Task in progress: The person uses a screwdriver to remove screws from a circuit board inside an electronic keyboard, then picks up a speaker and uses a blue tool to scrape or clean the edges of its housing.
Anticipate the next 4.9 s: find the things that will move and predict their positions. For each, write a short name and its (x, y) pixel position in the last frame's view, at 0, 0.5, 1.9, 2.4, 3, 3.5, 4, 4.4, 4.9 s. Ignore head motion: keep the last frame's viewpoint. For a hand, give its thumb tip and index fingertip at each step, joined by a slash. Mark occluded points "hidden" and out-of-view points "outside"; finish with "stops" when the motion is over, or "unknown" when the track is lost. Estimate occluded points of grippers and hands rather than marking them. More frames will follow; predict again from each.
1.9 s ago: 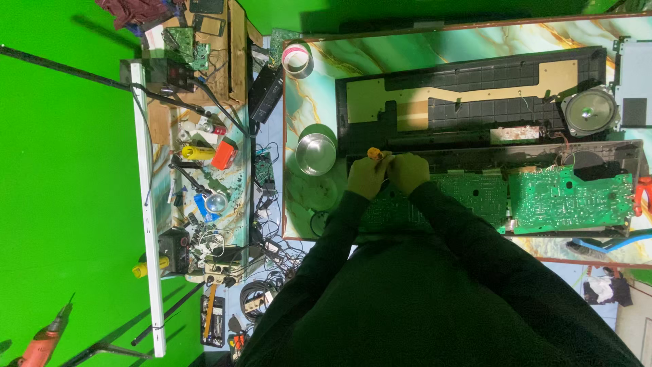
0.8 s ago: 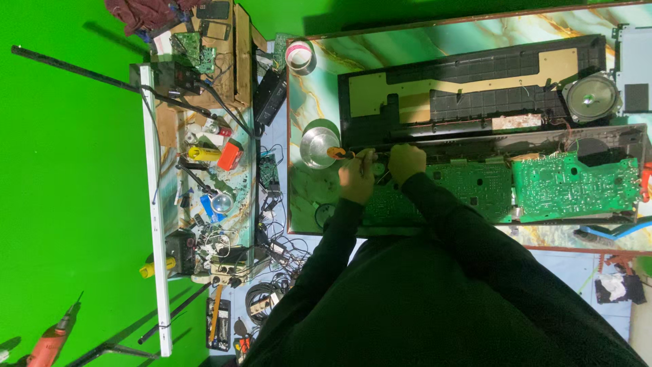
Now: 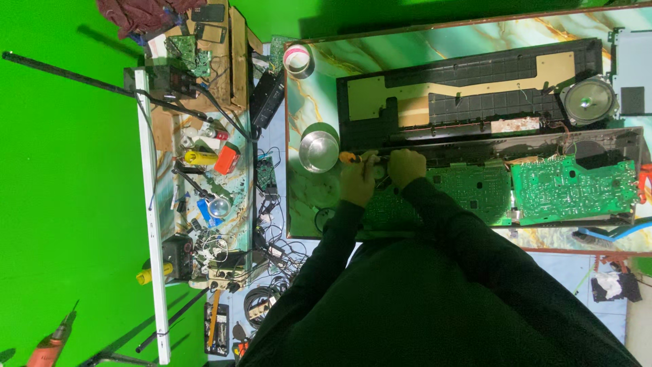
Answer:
orange and black screwdriver: (354, 158) (353, 142) (450, 215) (370, 282) (358, 319) (388, 329) (425, 326) (420, 326) (394, 323)
left hand: (372, 159)/(375, 155) (364, 155)/(372, 156) (464, 245)/(465, 241) (391, 301)/(403, 305) (374, 332)/(384, 340) (407, 339)/(419, 347) (447, 333)/(459, 338) (438, 334)/(451, 343) (426, 335)/(427, 343)
right hand: (392, 160)/(397, 165) (388, 156)/(393, 158) (487, 261)/(488, 251) (486, 279)/(486, 274) (492, 314)/(490, 310) (513, 310)/(510, 306) (527, 291)/(524, 286) (502, 294)/(496, 292) (461, 306)/(460, 299)

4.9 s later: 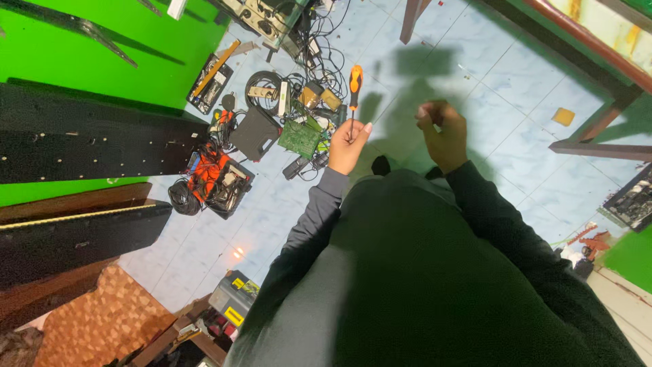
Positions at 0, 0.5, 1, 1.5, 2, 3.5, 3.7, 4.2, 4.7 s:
orange and black screwdriver: (354, 97) (347, 89) (360, 121) (365, 109) (312, 98) (330, 94) (337, 107) (341, 109) (351, 102)
left hand: (369, 128)/(363, 138) (367, 117)/(356, 133) (373, 135)/(376, 157) (383, 133)/(387, 148) (319, 108)/(339, 119) (333, 97)/(349, 99) (347, 105)/(355, 104) (351, 111)/(351, 106) (357, 110)/(356, 106)
right hand: (422, 112)/(424, 109) (430, 95)/(431, 96) (473, 89)/(477, 85) (446, 85)/(440, 86) (367, 75)/(365, 74) (354, 60)/(356, 59) (359, 70)/(361, 69) (358, 89)/(359, 88) (358, 91)/(355, 89)

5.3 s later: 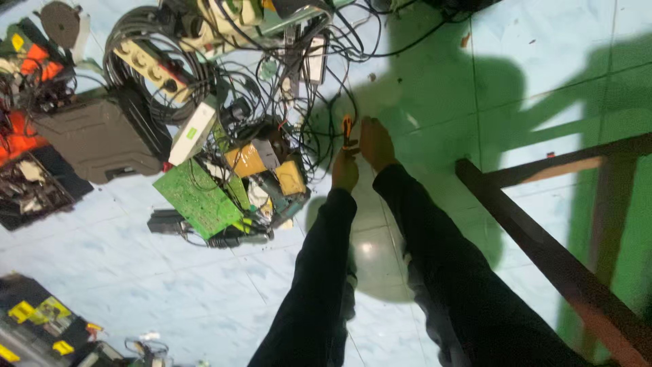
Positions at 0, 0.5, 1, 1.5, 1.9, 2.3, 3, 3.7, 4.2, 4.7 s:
orange and black screwdriver: (347, 133) (338, 191) (386, 303) outside outside outside outside outside outside outside
left hand: (351, 149)/(355, 139) (348, 205)/(356, 196) (370, 325)/(394, 309) outside outside outside outside outside outside outside
right hand: (364, 129)/(366, 128) (378, 211)/(380, 209) (455, 315)/(458, 301) outside outside outside outside outside outside outside

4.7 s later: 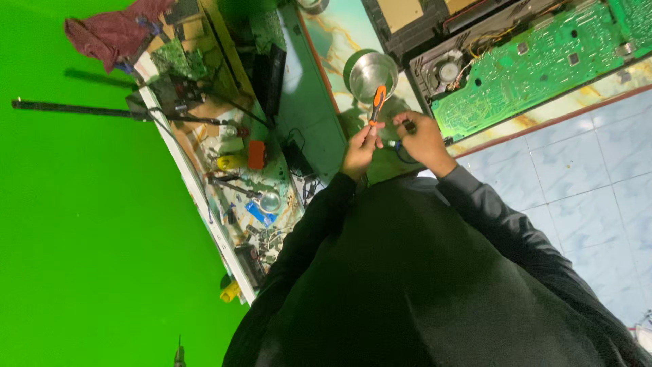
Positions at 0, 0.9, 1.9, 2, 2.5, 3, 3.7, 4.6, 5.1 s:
orange and black screwdriver: (377, 105) (404, 115) (415, 159) (421, 162) (509, 166) outside outside outside outside
left hand: (374, 126)/(384, 123) (383, 137)/(391, 146) (382, 178)/(382, 174) (387, 179)/(386, 175) (462, 181)/(462, 181) (592, 179)/(588, 179) (645, 122)/(641, 120) outside outside
right hand: (399, 124)/(396, 117) (390, 131)/(392, 136) (398, 162)/(399, 165) (401, 167)/(401, 171) (486, 168)/(480, 176) (629, 164)/(624, 164) outside outside outside

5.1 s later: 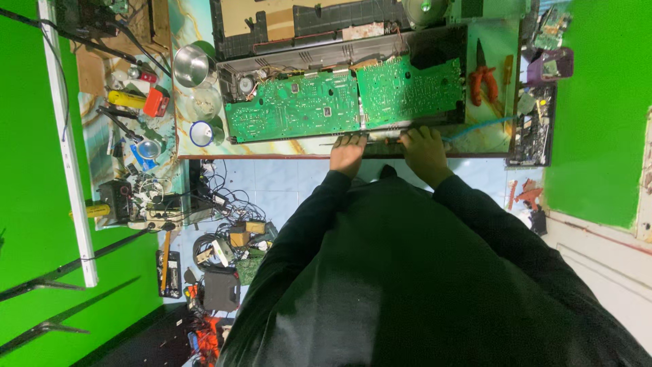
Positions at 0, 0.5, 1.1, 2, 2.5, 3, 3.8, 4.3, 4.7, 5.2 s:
orange and black screwdriver: (385, 141) (336, 153) stops
blue cleaning brush: (471, 129) (471, 129) (471, 129) (455, 130) (405, 140) (286, 166) (228, 169) (204, 143) (231, 147) (207, 139)
long green circuit board: (344, 102) (344, 102) (344, 102) (344, 102) (344, 102) (344, 102) (344, 102) (344, 102) (344, 102) (343, 130)
left hand: (359, 147)/(363, 140) (359, 147)/(356, 144) (382, 157)/(387, 148) (414, 152)/(421, 142) (386, 152)/(390, 130) (292, 174)/(288, 155) (250, 180)/(231, 158) (223, 154)/(215, 139) (233, 164)/(223, 126) (233, 167)/(224, 122)
right hand: (406, 147)/(403, 139) (390, 142)/(396, 143) (418, 151)/(420, 152) (438, 151)/(433, 139) (399, 144)/(397, 135) (296, 166)/(294, 159) (254, 169)/(252, 162) (241, 150)/(244, 137) (265, 157)/(269, 138) (252, 155)/(259, 136)

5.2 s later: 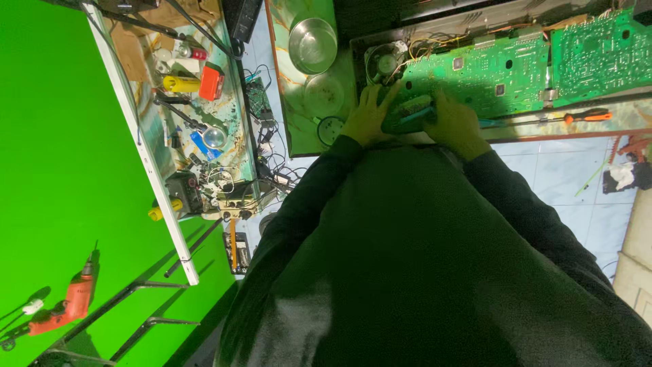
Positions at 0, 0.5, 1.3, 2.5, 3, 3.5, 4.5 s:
blue cleaning brush: (428, 113) (443, 111) outside stops
long green circuit board: (525, 73) (529, 68) (557, 49) outside outside outside outside
left hand: (399, 140)/(398, 83) (394, 137)/(403, 89) (404, 95)/(411, 77) (477, 52)/(477, 18) (467, 27)/outside (454, 20)/outside (467, 25)/outside
right hand: (425, 123)/(436, 96) (422, 131)/(432, 89) (471, 91)/(463, 73) (525, 17)/outside outside outside (523, 29)/outside

